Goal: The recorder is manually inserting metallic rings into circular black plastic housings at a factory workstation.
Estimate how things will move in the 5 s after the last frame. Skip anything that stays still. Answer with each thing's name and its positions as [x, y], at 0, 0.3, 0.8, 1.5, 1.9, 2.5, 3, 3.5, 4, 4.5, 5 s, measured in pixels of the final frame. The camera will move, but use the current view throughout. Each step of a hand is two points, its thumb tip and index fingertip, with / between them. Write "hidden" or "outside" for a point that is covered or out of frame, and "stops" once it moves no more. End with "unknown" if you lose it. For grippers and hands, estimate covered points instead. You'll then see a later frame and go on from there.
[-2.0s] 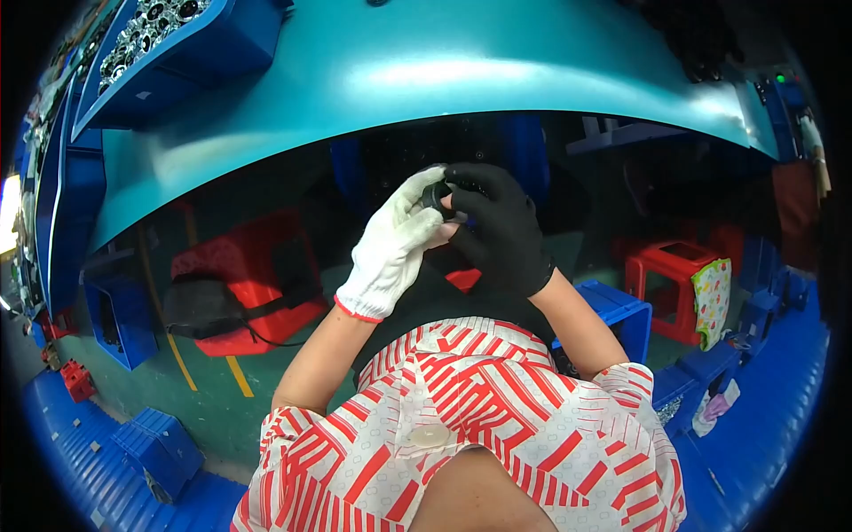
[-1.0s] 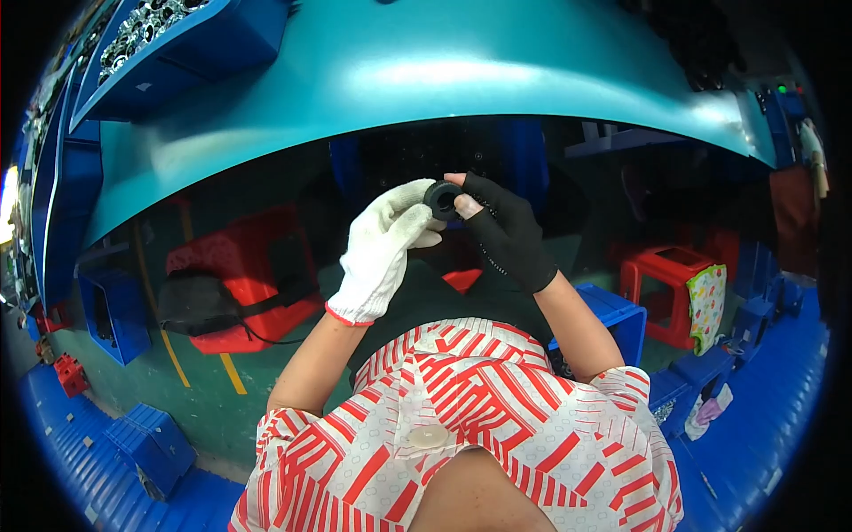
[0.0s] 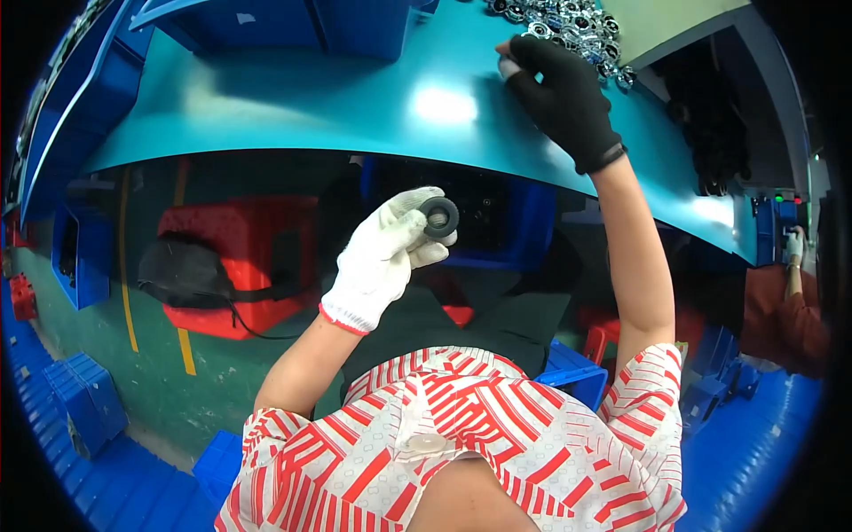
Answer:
black ring housing: [438, 217] [456, 229] [474, 236] [491, 254] [482, 258] [483, 265] [480, 259] [484, 256] [473, 264] stops
chrome metal ring insert: [505, 56] [541, 93] [553, 123] [515, 259] hidden hidden hidden [491, 256] [488, 258] [485, 260] [482, 263]
left hand: [419, 211]/[438, 194] [439, 223]/[457, 205] [463, 233]/[470, 212] [481, 244]/[488, 231] [497, 273]/[484, 231] [480, 278]/[487, 243] [487, 270]/[484, 241] [493, 265]/[485, 227] [481, 275]/[475, 232] stops
right hand: [508, 65]/[503, 47] [545, 92]/[543, 82] [548, 131]/[549, 112] [506, 274]/[516, 247] [489, 285]/[497, 259] [485, 279]/[497, 258] [480, 281]/[492, 261] [480, 279]/[494, 250] [472, 281]/[479, 257] [475, 281]/[486, 247] [470, 283]/[483, 254]

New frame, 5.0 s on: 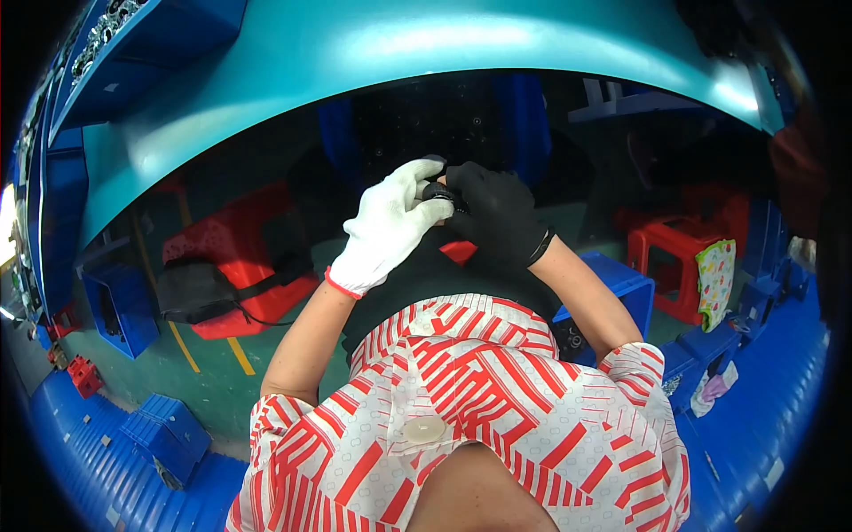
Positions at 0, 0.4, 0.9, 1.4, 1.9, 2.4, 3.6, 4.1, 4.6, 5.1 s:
black ring housing: [438, 194] [436, 187] [436, 182] [447, 186] [442, 187] [442, 188] [445, 191] [453, 195] [455, 180] [450, 191]
chrome metal ring insert: [438, 193] [440, 192] [443, 190] [446, 189] [445, 189] [443, 189] [445, 192] [453, 195] [458, 175] [450, 191]
left hand: [445, 203]/[433, 163] [443, 194]/[430, 170] [440, 190]/[426, 159] [452, 192]/[437, 158] [450, 197]/[438, 163] [453, 193]/[439, 158] [454, 198]/[444, 161] [447, 195]/[447, 170] [436, 186]/[426, 153] [453, 217]/[445, 159]
right hand: [440, 218]/[444, 181] [444, 209]/[447, 171] [445, 196]/[448, 172] [447, 212]/[447, 169] [446, 211]/[450, 180] [446, 210]/[451, 174] [444, 216]/[450, 180] [456, 221]/[452, 175] [459, 197]/[452, 174] [479, 163]/[436, 197]

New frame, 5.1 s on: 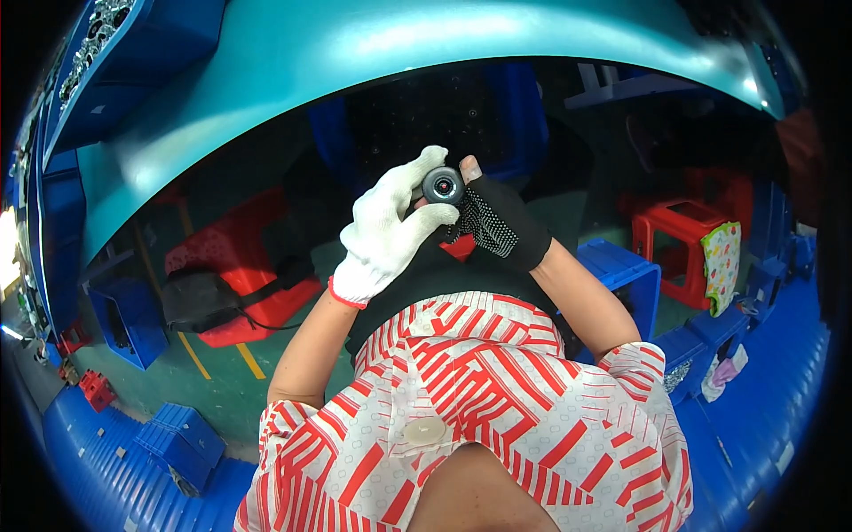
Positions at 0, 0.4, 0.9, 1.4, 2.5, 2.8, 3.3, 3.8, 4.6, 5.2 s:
black ring housing: hidden hidden hidden outside [432, 195] [429, 173] [426, 177] [418, 175] [419, 171] [426, 159]
left hand: [447, 213]/[436, 154] [441, 199]/[409, 144] [396, 64]/[374, 3] [416, 45]/outside [450, 228]/[420, 152] [409, 186]/[408, 151] [406, 181]/[413, 156] [399, 172]/[414, 153] [398, 167]/[414, 152] [404, 155]/[416, 137]
right hand: [471, 156]/[429, 194] [462, 143]/[435, 182] [536, 64]/[539, 47] outside [459, 175]/[425, 183] [434, 199]/[442, 134] [435, 203]/[439, 134] outside outside outside

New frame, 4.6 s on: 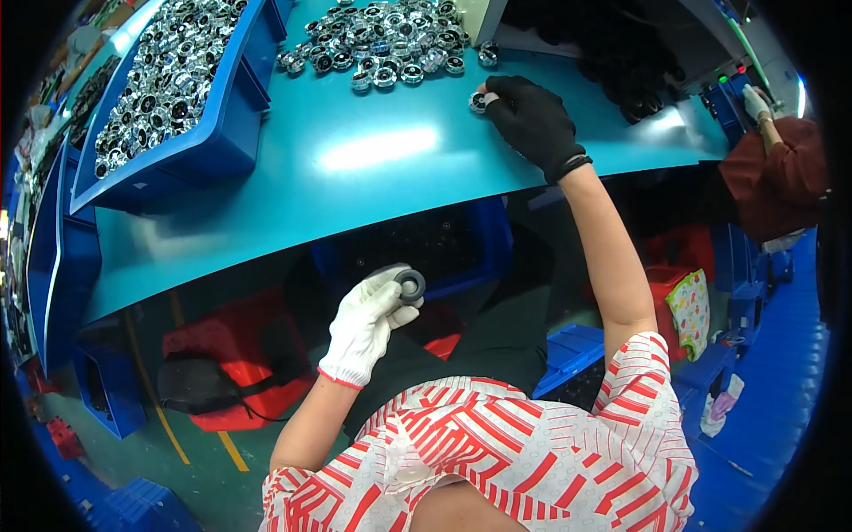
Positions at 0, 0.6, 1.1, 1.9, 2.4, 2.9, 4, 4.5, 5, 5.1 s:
black ring housing: [409, 285] [416, 275] [413, 281] [437, 296] [422, 276] [419, 276] [417, 281] [411, 288] stops
chrome metal ring insert: [478, 102] [476, 117] [421, 282] [442, 294] hidden hidden [417, 281] [416, 285] stops
left hand: [393, 282]/[404, 269] [400, 273]/[406, 257] [402, 283]/[408, 266] [439, 305]/[432, 278] [432, 288]/[422, 265] [425, 281]/[417, 263] [418, 283]/[419, 269] [420, 293]/[419, 280] stops
right hand: [491, 94]/[488, 87] [478, 121]/[474, 96] [439, 289]/[434, 264] [448, 296]/[439, 271] [435, 275]/[437, 264] [426, 287]/[424, 265] [433, 285]/[429, 263] [422, 306]/[417, 279] [433, 299]/[420, 269] [432, 300]/[421, 272]

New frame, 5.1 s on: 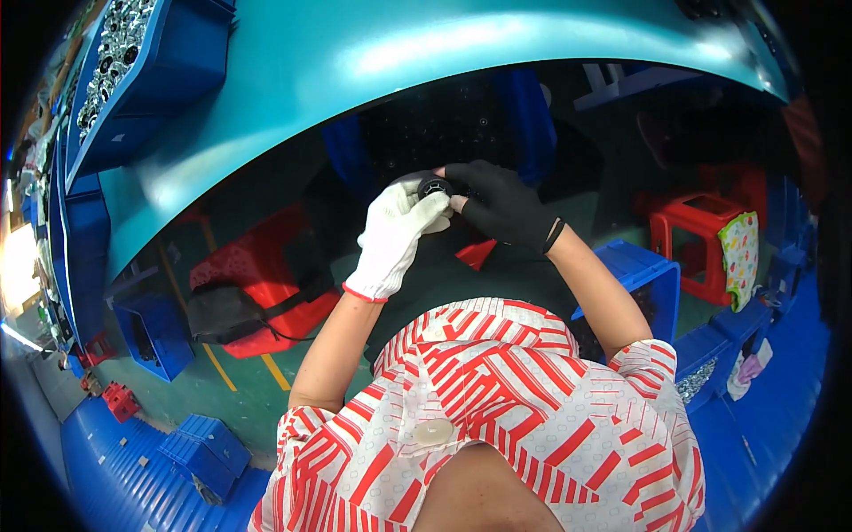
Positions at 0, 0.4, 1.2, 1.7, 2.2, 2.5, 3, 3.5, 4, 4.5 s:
black ring housing: [434, 189] [430, 187] [437, 193] [443, 192] [445, 191] [445, 195] [450, 193] [449, 196] [447, 194] [448, 162]
chrome metal ring insert: [434, 190] hidden hidden [445, 194] [445, 191] [447, 192] [450, 193] [449, 196] [447, 194] [446, 160]
left hand: [442, 195]/[440, 181] [440, 192]/[440, 176] [447, 198]/[443, 173] [452, 192]/[443, 166] [459, 199]/[452, 168] [453, 194]/[438, 163] [452, 204]/[450, 179] [428, 186]/[440, 170] [463, 221]/[441, 163] [446, 206]/[411, 154]
right hand: [457, 202]/[443, 170] [447, 208]/[442, 178] [446, 217]/[445, 185] [443, 217]/[446, 181] [451, 215]/[448, 174] [444, 220]/[444, 180] [452, 216]/[449, 175] [452, 219]/[448, 177] [473, 162]/[434, 201] [451, 163]/[459, 178]

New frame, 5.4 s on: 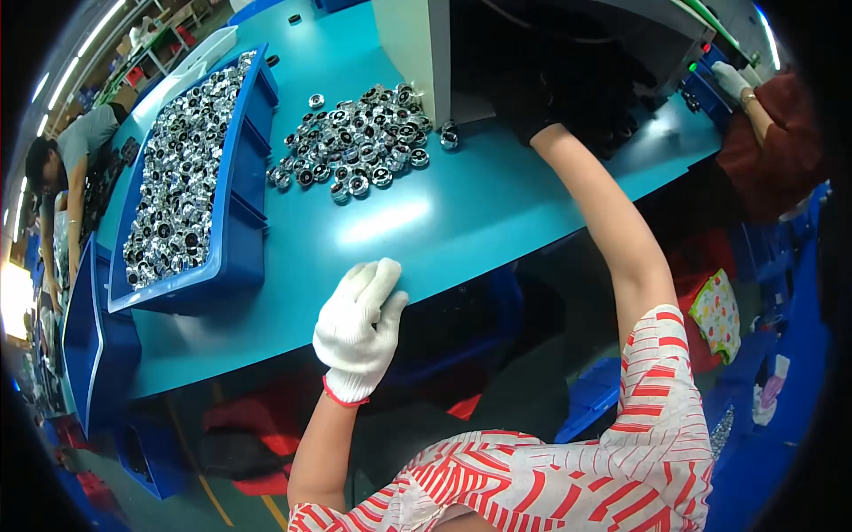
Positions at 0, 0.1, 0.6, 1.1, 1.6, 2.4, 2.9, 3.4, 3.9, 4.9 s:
black ring housing: hidden hidden [428, 333] [410, 380] [414, 377] [421, 372] [400, 366] [400, 392] [414, 385] [395, 366]
black ring housing: hidden hidden hidden hidden [526, 173] [608, 159] [532, 153] [529, 167] stops
left hand: [399, 294]/[396, 269] [399, 293]/[397, 267] [431, 363]/[389, 297] [432, 396]/[389, 343] [400, 378]/[412, 359] [416, 375]/[422, 353] [395, 364]/[418, 337] [405, 391]/[418, 353] [413, 377]/[420, 347] [371, 363]/[395, 337]
right hand: [493, 80]/[490, 67] [492, 86]/[489, 74] [446, 343]/[447, 333] [433, 385]/[423, 368] [425, 375]/[428, 373] [600, 166]/[611, 144] [533, 149]/[532, 135] [477, 289]/[473, 266] [420, 404]/[415, 369] [420, 161]/[431, 151]

